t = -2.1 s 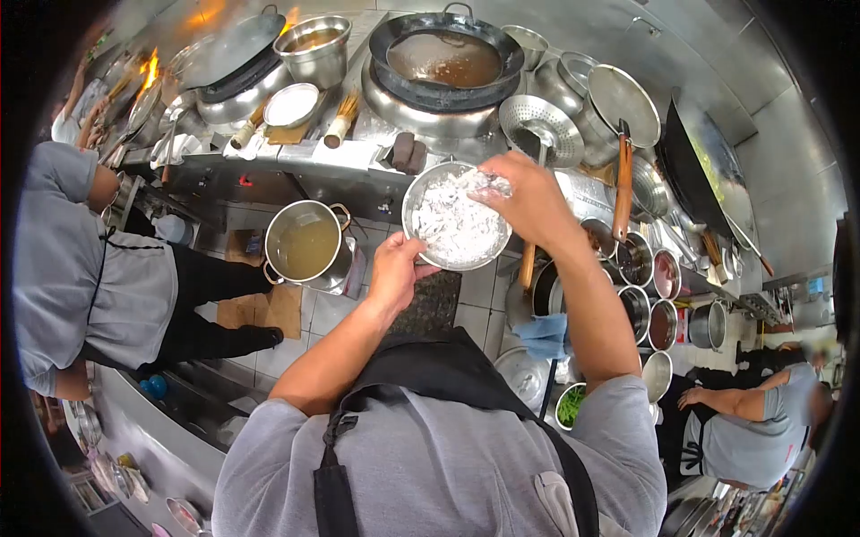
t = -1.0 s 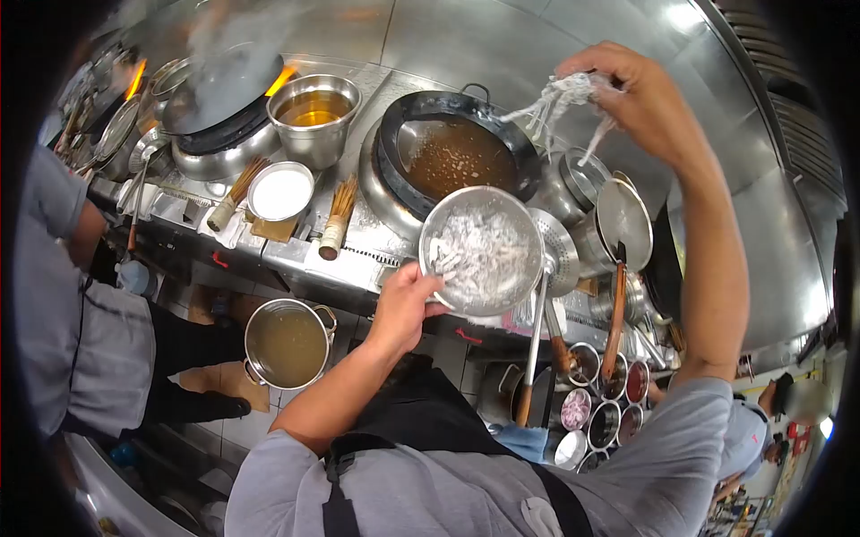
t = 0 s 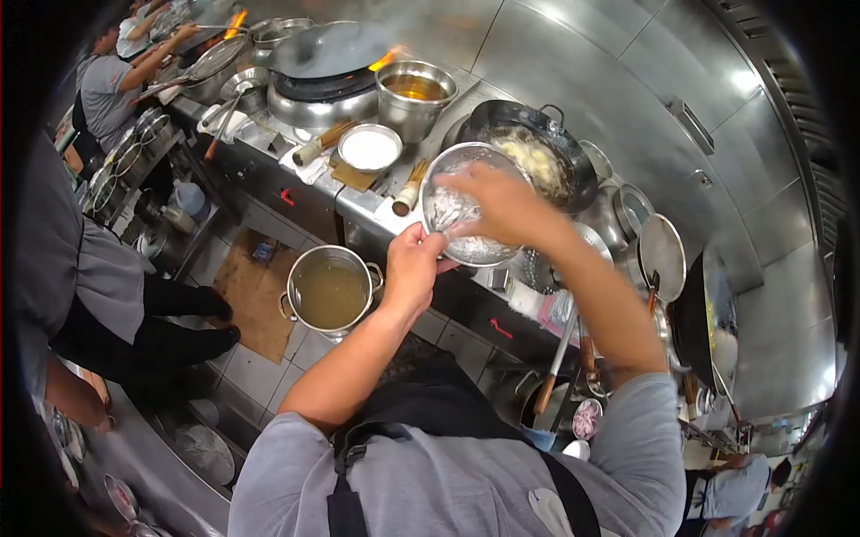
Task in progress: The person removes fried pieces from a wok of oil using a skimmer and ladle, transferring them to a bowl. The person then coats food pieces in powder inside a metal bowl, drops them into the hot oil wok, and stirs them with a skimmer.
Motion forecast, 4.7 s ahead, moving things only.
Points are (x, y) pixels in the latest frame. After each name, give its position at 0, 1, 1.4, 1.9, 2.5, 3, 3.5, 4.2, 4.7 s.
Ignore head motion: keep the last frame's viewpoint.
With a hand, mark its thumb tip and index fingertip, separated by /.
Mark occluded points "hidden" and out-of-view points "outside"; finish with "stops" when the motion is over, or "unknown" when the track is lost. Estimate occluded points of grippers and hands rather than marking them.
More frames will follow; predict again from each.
metal bowl of white powder: (476, 204) (449, 270) (428, 255) (414, 253) (408, 250) (494, 241) (532, 243) (464, 199) (438, 241)
handful of powder-coated strips: (457, 208) (478, 237) (488, 212) (447, 232) (457, 210) (544, 185) (536, 176) (541, 190) (541, 190)
handful of powder-coated strips: hidden hidden hidden hidden hidden hidden hidden (440, 196) (440, 223)
left hand: (443, 237)/(448, 232) (423, 291)/(426, 289) (406, 280)/(409, 279) (397, 281)/(394, 286) (386, 278)/(385, 281) (453, 263)/(456, 264) (495, 267)/(499, 266) (435, 228)/(436, 228) (412, 267)/(413, 268)
right hand: (466, 224)/(452, 182) (463, 248)/(474, 237) (476, 218)/(476, 207) (425, 246)/(430, 231) (433, 216)/(429, 202) (564, 164)/(564, 154) (555, 153)/(551, 147) (447, 208)/(434, 177) (445, 225)/(448, 205)

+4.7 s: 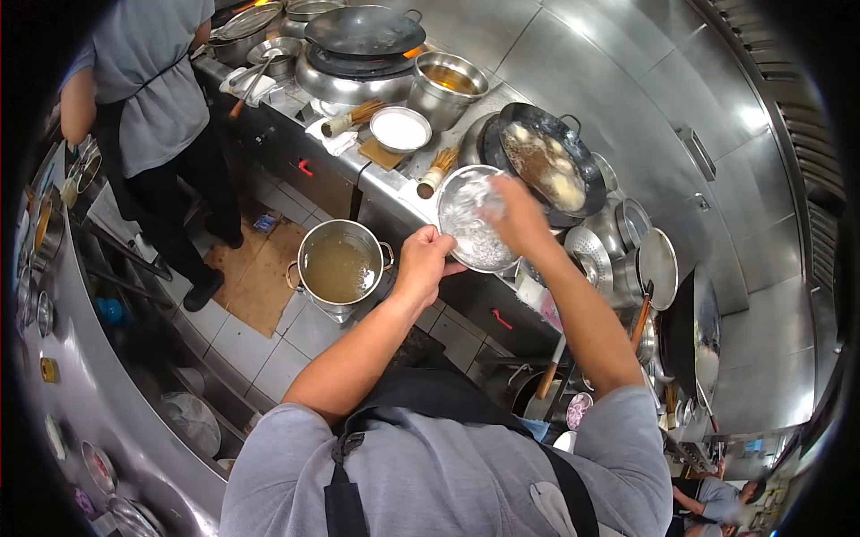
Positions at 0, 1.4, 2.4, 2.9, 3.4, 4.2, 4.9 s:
metal bowl of white powder: (481, 219) (459, 218) (466, 205) (485, 214) (547, 221) (532, 177) (527, 194)
handful of powder-coated strips: (484, 203) (486, 191) (493, 176) (504, 203) (592, 155) hidden hidden
handful of powder-coated strips: hidden hidden hidden hidden hidden (518, 160) (568, 146)
left hand: (454, 240)/(454, 241) (432, 241)/(429, 247) (438, 231)/(430, 242) (454, 235)/(456, 234) (515, 238)/(518, 239) (497, 200)/(496, 202) (494, 212)/(490, 216)
right hand: (488, 205)/(494, 188) (488, 192)/(484, 179) (501, 173)/(497, 163) (512, 192)/(507, 185) (597, 140)/(591, 137) (522, 167)/(520, 140) (567, 146)/(561, 146)

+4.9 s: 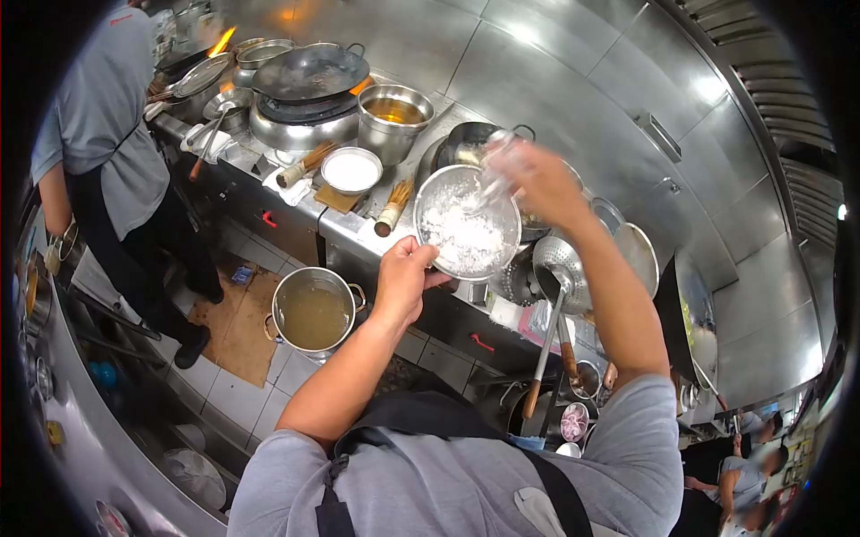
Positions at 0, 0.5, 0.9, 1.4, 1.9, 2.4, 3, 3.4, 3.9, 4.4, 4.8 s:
metal bowl of white powder: (466, 223) (504, 210) (503, 228) (473, 188) (479, 229) (507, 240) (468, 190) (454, 219) (441, 226) (425, 223) (435, 225)
handful of powder-coated strips: (499, 166) (571, 123) (533, 202) hidden hidden hidden hidden hidden hidden hidden hidden
handful of powder-coated strips: hidden hidden hidden (462, 179) (482, 228) (523, 193) hidden hidden hidden hidden hidden
handful of powder-coated strips: hidden hidden hidden hidden hidden hidden (448, 201) (452, 215) (482, 189) (439, 202) (458, 191)
left hand: (436, 248)/(432, 253) (475, 230)/(473, 233) (474, 252)/(471, 256) (444, 222)/(441, 228) (447, 253)/(443, 259) (474, 263)/(477, 260) (439, 222)/(438, 224) (427, 248)/(430, 245) (415, 254)/(411, 259) (403, 251)/(394, 262) (409, 252)/(403, 263)
right hand: (495, 167)/(492, 168) (566, 115)/(566, 125) (536, 183)/(535, 182) (478, 181)/(473, 160) (495, 225)/(486, 208) (534, 186)/(525, 182) (469, 213)/(441, 189) (465, 209)/(460, 192) (486, 184)/(471, 169) (440, 214)/(435, 193) (456, 203)/(452, 187)

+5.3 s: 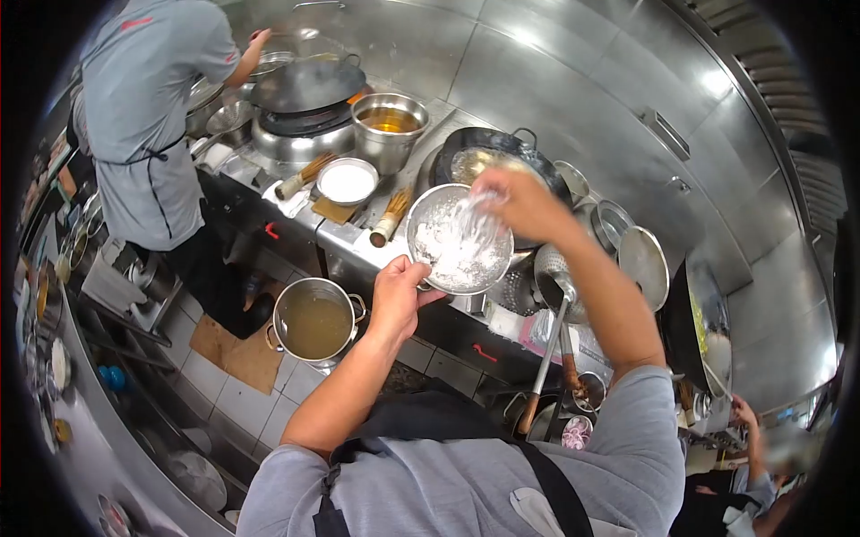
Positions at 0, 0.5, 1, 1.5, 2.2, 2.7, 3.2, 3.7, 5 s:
metal bowl of white powder: (460, 239) (500, 247) (425, 188) (412, 207) (446, 224) (505, 231) (490, 242) (428, 191) (448, 219)
handful of powder-coated strips: (477, 209) (518, 170) hidden hidden hidden hidden hidden hidden hidden
handful of powder-coated strips: hidden hidden hidden (430, 199) (465, 195) (568, 131) (518, 205) hidden hidden
handful of powder-coated strips: hidden hidden hidden hidden hidden hidden hidden (415, 201) (470, 153)
left hand: (427, 265)/(429, 264) (465, 270)/(466, 270) (398, 224)/(396, 231) (386, 244)/(389, 241) (418, 254)/(414, 262) (473, 252)/(467, 257) (457, 266)/(454, 273) (398, 230)/(399, 230) (417, 249)/(415, 252)
right hand: (482, 207)/(479, 196) (522, 152)/(518, 147) (452, 154)/(430, 130) (435, 190)/(432, 163) (451, 209)/(449, 191) (573, 119)/(570, 103) (536, 158)/(533, 145) (433, 219)/(409, 195) (494, 142)/(494, 135)

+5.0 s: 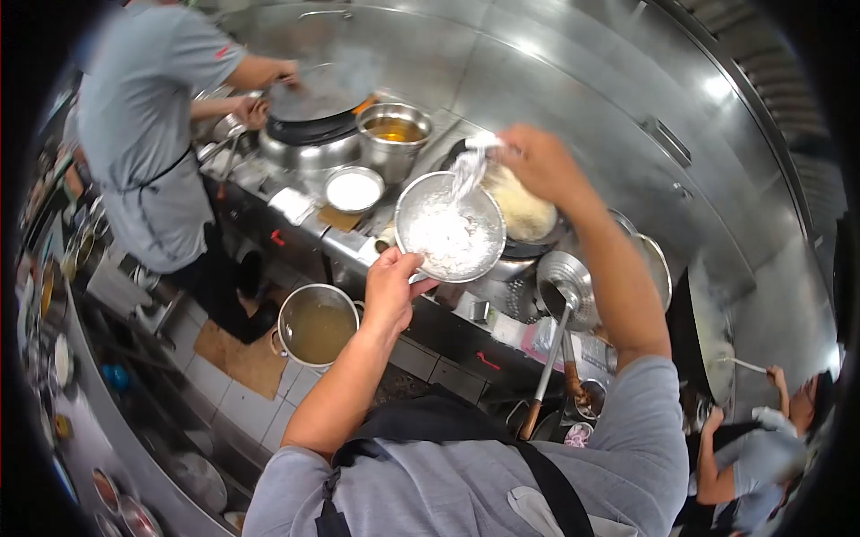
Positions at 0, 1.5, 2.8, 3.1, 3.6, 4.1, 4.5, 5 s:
metal bowl of white powder: (450, 227) (382, 225) (379, 231) (370, 242) (381, 242) (452, 235) (456, 204) (460, 236)
handful of powder-coated strips: hidden (422, 202) (398, 210) (423, 203) (417, 199) (501, 167) hidden hidden
handful of powder-coated strips: hidden hidden hidden hidden hidden hidden (443, 220) (464, 241)
left hand: (420, 255)/(418, 259) (381, 254)/(375, 264) (377, 257)/(375, 263) (373, 266)/(368, 276) (382, 268)/(376, 278) (418, 269)/(418, 269) (429, 238)/(425, 241) (433, 265)/(433, 264)
right hand: (494, 151)/(495, 145) (426, 218)/(412, 203) (396, 226)/(384, 200) (420, 222)/(409, 195) (420, 208)/(418, 200) (503, 158)/(496, 149) (457, 223)/(440, 206) (468, 253)/(458, 239)

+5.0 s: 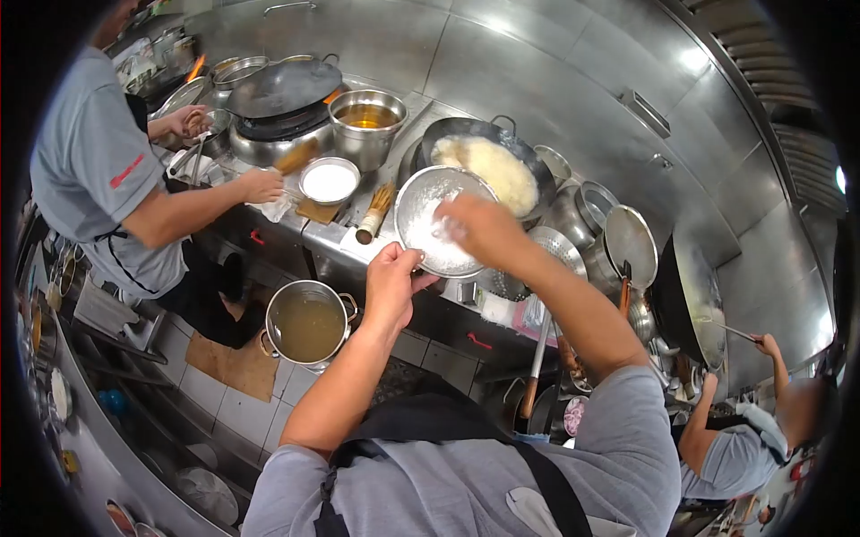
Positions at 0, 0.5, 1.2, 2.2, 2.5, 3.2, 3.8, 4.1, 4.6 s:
metal bowl of white powder: (447, 222) (452, 232) (402, 215) (427, 265) (349, 318) (139, 482) (106, 479) (106, 479) hidden
handful of powder-coated strips: (449, 226) (493, 154) hidden hidden hidden hidden hidden hidden hidden
left hand: (420, 252)/(419, 251) (423, 261)/(423, 262) (378, 254)/(375, 260) (403, 300)/(401, 304) (336, 375)/(335, 379) (154, 508)/(155, 505) (322, 440)/(325, 440) (413, 443)/(413, 441) (625, 374)/(603, 362)
right hand: (454, 237)/(443, 223) (502, 142)/(493, 133) (427, 228)/(412, 219) (435, 284)/(429, 274) (351, 340)/(340, 330) (157, 430)/(154, 430) (412, 393)/(365, 400) (608, 451)/(590, 452) (643, 488)/(636, 486)

